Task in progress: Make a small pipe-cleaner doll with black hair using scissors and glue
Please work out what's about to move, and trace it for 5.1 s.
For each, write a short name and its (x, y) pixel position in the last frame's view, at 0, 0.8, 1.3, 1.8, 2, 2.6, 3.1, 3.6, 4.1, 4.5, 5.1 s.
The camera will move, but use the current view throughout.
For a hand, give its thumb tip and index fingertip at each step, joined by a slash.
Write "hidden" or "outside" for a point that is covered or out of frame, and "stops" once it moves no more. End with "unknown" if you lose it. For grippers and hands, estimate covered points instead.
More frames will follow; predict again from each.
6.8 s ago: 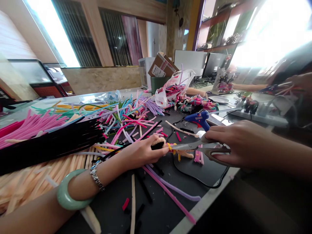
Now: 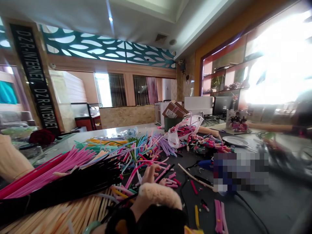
pipe-cleaner doll with black hair: (163, 213) (170, 184) (174, 169) (172, 174) (173, 177) (172, 180) stops
scissors with grey handles: hidden hidden (211, 189) (207, 188) (206, 190) (206, 193) (204, 192) (203, 191) (204, 191) (203, 192) (203, 193)

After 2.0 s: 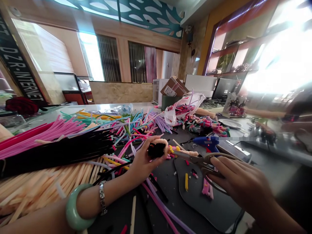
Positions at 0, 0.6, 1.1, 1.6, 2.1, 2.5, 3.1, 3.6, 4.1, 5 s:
left hand: (166, 157)/(160, 139) (165, 154)/(160, 146) (164, 153)/(159, 145) (163, 153)/(159, 145) (163, 154)/(159, 145) (163, 156)/(159, 145) (162, 156)/(159, 145) (163, 157)/(159, 145) (164, 161)/(158, 147) (165, 158)/(158, 148)
right hand: (209, 170)/(210, 162) (207, 171)/(208, 166) (204, 169)/(205, 165) (203, 171)/(204, 164) (200, 171)/(204, 163) (199, 171)/(202, 164) (200, 171)/(203, 166) (201, 172)/(204, 166) stops

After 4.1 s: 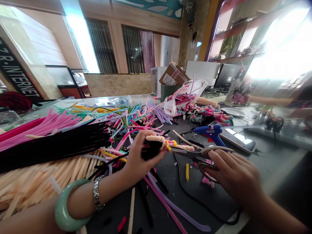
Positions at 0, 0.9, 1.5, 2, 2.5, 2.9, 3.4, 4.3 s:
pipe-cleaner doll with black hair: (164, 144) (164, 144) (163, 143) (162, 141) (161, 142) (164, 146) (167, 151) (167, 149)
scissors with grey handles: (197, 155) (198, 156) (196, 156) (196, 154) (197, 153) (200, 155) (205, 158) (203, 155)
left hand: (163, 152)/(156, 138) (164, 149)/(157, 138) (163, 148)/(156, 137) (162, 144)/(155, 136) (161, 145)/(154, 137) (163, 151)/(156, 140) (167, 156)/(161, 143) (166, 153)/(159, 140)
right hand: (203, 163)/(208, 158) (205, 162)/(207, 157) (202, 162)/(204, 157) (203, 162)/(204, 156) (203, 162)/(206, 154) (211, 163)/(212, 152) (220, 167)/(218, 155) (210, 171)/(211, 154)

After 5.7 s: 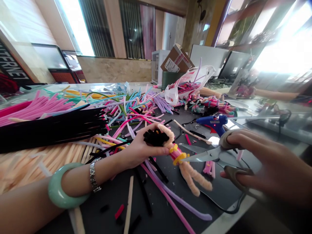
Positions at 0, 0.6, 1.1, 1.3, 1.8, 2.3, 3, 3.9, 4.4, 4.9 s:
pipe-cleaner doll with black hair: (173, 151) (173, 172) (172, 173) (172, 173) (172, 173) (173, 167) (176, 162) (177, 164) (177, 163) (178, 166)
scissors with grey handles: (215, 155) (201, 166) (198, 168) (199, 166) (202, 167) (220, 153) (205, 165) stops
tiny yellow pipe-cleaner snippet: hidden hidden hidden hidden hidden hidden hidden (196, 145) (189, 158) hidden
left hand: (175, 153)/(168, 138) (170, 173)/(177, 151) (163, 173)/(175, 151) (163, 172)/(174, 151) (165, 169)/(175, 150) (168, 172)/(171, 146) (176, 171)/(170, 143) (180, 178)/(169, 144) (177, 176)/(169, 140) (179, 182)/(172, 144)
right hand: (228, 165)/(224, 149) (218, 172)/(212, 160) (209, 170)/(211, 163) (213, 163)/(211, 164) (204, 182)/(209, 162) (225, 169)/(225, 153) (190, 162)/(187, 159) (201, 141)/(194, 146) (199, 137)/(198, 138) (185, 162)/(182, 165)

